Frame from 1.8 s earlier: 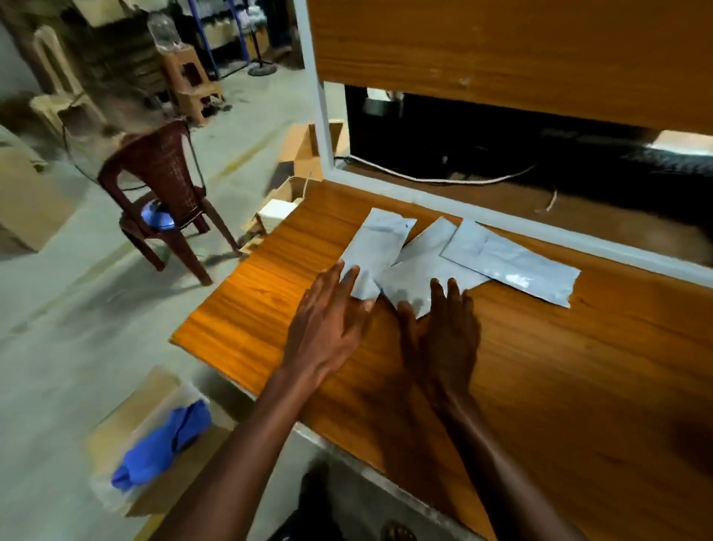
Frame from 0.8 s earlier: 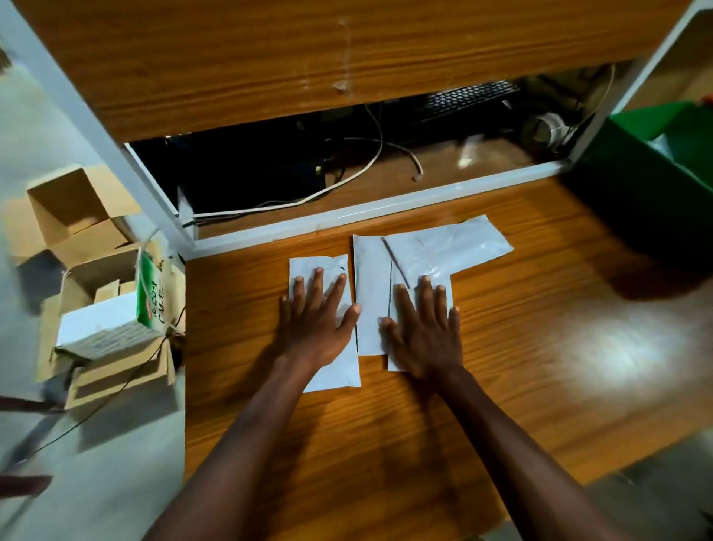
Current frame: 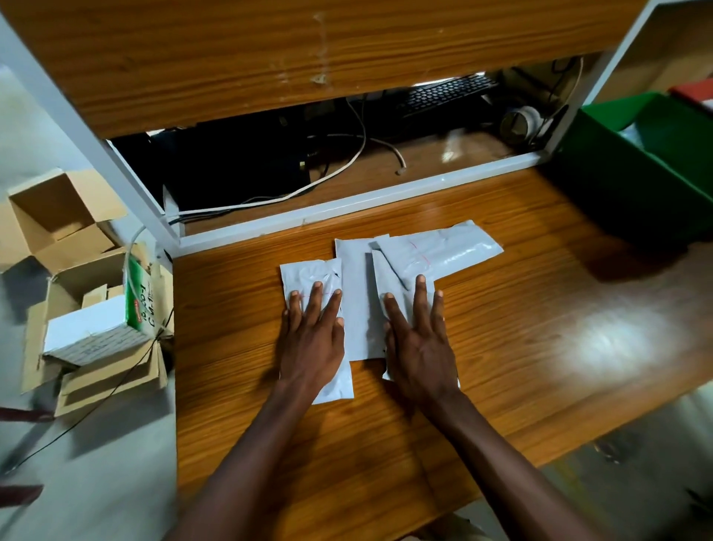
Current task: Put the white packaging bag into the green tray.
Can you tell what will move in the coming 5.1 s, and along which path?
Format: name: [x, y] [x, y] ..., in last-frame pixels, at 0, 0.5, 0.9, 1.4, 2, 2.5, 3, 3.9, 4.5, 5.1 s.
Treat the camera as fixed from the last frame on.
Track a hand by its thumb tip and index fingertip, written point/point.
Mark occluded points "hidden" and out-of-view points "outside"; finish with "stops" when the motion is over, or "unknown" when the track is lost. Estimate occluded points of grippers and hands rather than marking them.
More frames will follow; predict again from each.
white packaging bag: [316, 330] [324, 396] [331, 411] [404, 441] [574, 422] outside outside [629, 170] [619, 175] [619, 174]
white packaging bag: [413, 318] [417, 354] [425, 356] [512, 390] [693, 400] outside outside [648, 153] [638, 158] [638, 157]
left hand: [340, 321]/[336, 291] [351, 383]/[344, 347] [355, 395]/[346, 358] [428, 422]/[404, 375] [611, 416]/[591, 359] outside outside [647, 156]/[629, 135] [639, 161]/[624, 138] [638, 161]/[624, 137]
right hand: [390, 326]/[392, 294] [387, 373]/[394, 335] [405, 370]/[403, 344] [508, 415]/[484, 369] [685, 426]/[665, 376] outside outside [649, 161]/[633, 151] [638, 168]/[623, 153] [638, 164]/[624, 153]

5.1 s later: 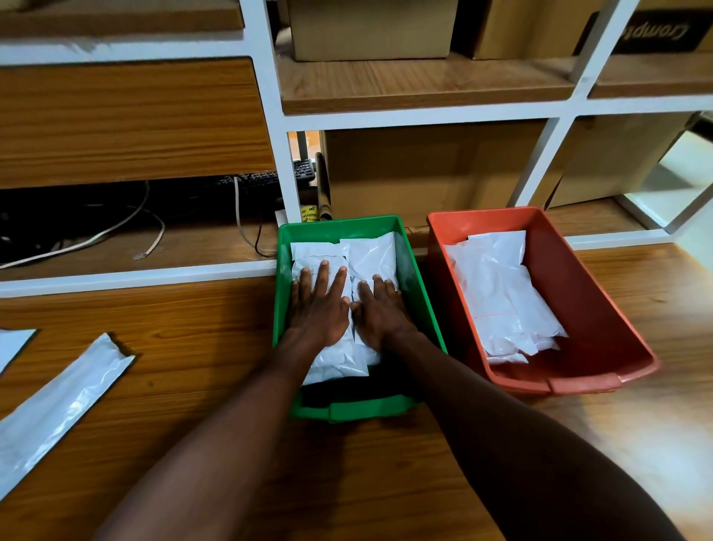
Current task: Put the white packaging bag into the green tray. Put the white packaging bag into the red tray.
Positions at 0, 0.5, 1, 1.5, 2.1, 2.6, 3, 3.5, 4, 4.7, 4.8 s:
white packaging bag: [12, 345] [12, 345] [12, 345] [12, 345] [12, 345] [12, 345] [12, 345] [12, 345] [14, 386] [20, 456] [29, 487]
white packaging bag: [56, 408] [56, 408] [56, 408] [56, 408] [56, 408] [56, 408] [56, 408] [56, 408] [49, 408] outside outside
left hand: [347, 298]/[341, 265] [347, 296]/[341, 265] [349, 282]/[342, 254] [338, 284]/[325, 253] [203, 469]/[185, 406] outside outside outside outside outside outside
right hand: [354, 301]/[362, 281] [356, 298]/[363, 280] [357, 293]/[365, 280] [361, 291]/[359, 272] [282, 449]/[295, 386] outside outside outside/[4, 411] [3, 399]/[56, 367] outside/[32, 504] outside

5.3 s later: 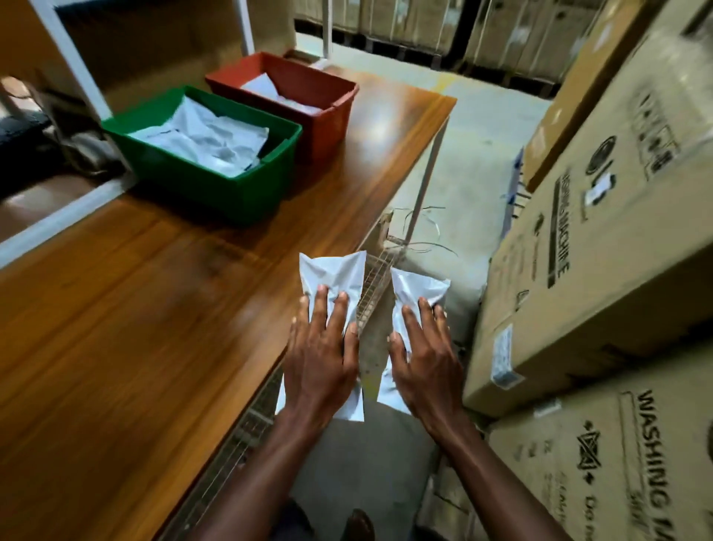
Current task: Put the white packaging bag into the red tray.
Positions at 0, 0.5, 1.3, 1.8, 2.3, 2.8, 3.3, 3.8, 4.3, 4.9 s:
white packaging bag: [325, 337] [384, 214] [320, 85] [281, 73] [273, 69] [270, 91] [271, 112] [277, 104] stops
white packaging bag: [412, 340] [440, 228] [352, 66] [291, 85] [291, 95] [303, 82] stops
left hand: [352, 325]/[342, 293] [400, 204]/[391, 182] [332, 61]/[307, 54] [293, 50]/[266, 40] [285, 47]/[258, 37] [281, 67]/[259, 74] [280, 97]/[258, 88] [284, 87]/[261, 77] [320, 50]/[292, 49] [311, 55]/[284, 64]
right hand: [398, 335]/[406, 308] [430, 214]/[434, 200] [346, 60]/[332, 53] [284, 82]/[275, 82] [281, 85]/[275, 93] [325, 24]/[311, 21] [331, 37]/[317, 33] [330, 44]/[314, 42] [333, 51]/[319, 52] [331, 43]/[320, 45]

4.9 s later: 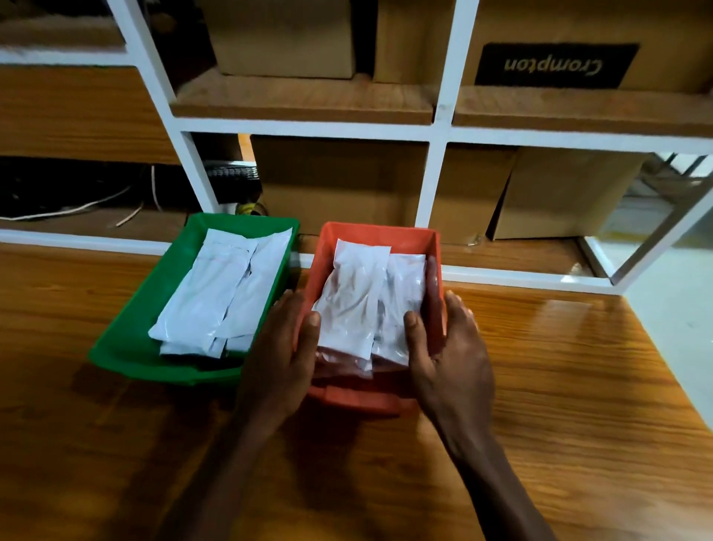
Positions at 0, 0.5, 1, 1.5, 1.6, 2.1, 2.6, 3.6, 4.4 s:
green plastic tray: [204, 298] [204, 298] [204, 298] [204, 298] [204, 298] [204, 298] [204, 298] [259, 301] [476, 334]
red plastic tray: [368, 315] [374, 317] [545, 334] [637, 350] [628, 349] [630, 335] stops
left hand: [316, 313]/[307, 286] [318, 274]/[327, 300] [490, 289]/[492, 320] [619, 298]/[601, 326] [609, 299]/[598, 323] [633, 297]/[584, 279] [385, 321]/[359, 276] [182, 261]/[204, 276] [414, 285]/[420, 311]
right hand: [414, 314]/[445, 292] [432, 272]/[413, 295] [643, 294]/[602, 313] outside outside outside [422, 325]/[454, 294] [296, 269]/[290, 296] [546, 307]/[535, 319]

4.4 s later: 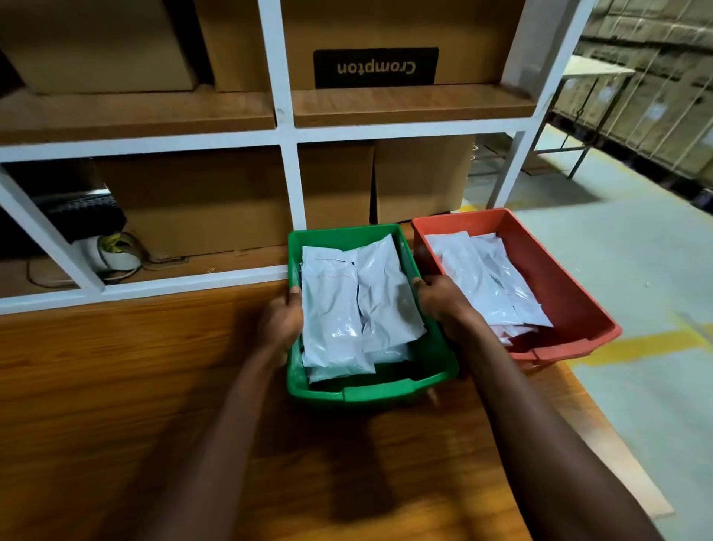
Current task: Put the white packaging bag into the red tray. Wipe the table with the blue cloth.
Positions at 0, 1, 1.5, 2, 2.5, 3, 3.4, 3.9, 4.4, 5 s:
left hand: [293, 284]/[307, 307] [228, 483]/[219, 445] outside outside unknown
right hand: [412, 277]/[409, 290] [276, 482]/[284, 443] outside outside unknown

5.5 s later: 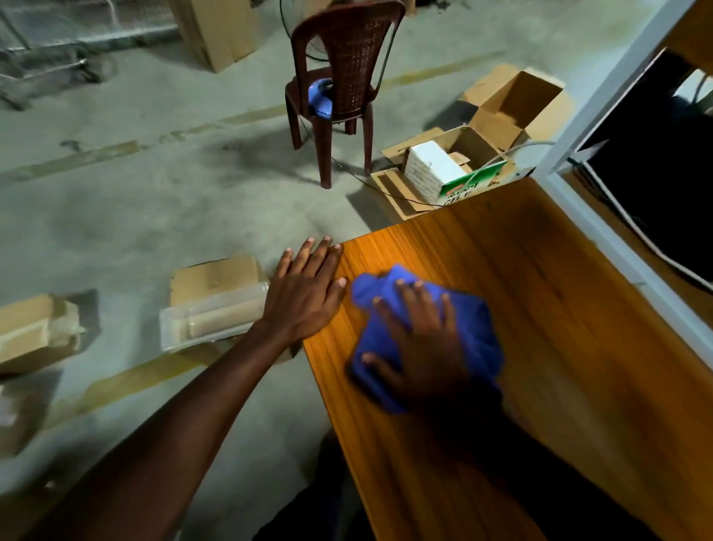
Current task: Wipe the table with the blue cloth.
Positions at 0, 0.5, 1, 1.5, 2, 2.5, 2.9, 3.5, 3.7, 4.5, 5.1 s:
blue cloth: [426, 338] [669, 371] [647, 497] outside outside outside outside outside outside hidden hidden
left hand: [341, 280]/[334, 248] [391, 357]/[376, 309] [400, 373]/[379, 323] [490, 521]/[469, 443] outside outside outside outside outside outside outside
right hand: [368, 352]/[383, 299] [619, 350]/[634, 321] [583, 476]/[601, 424] outside outside outside outside outside outside unknown

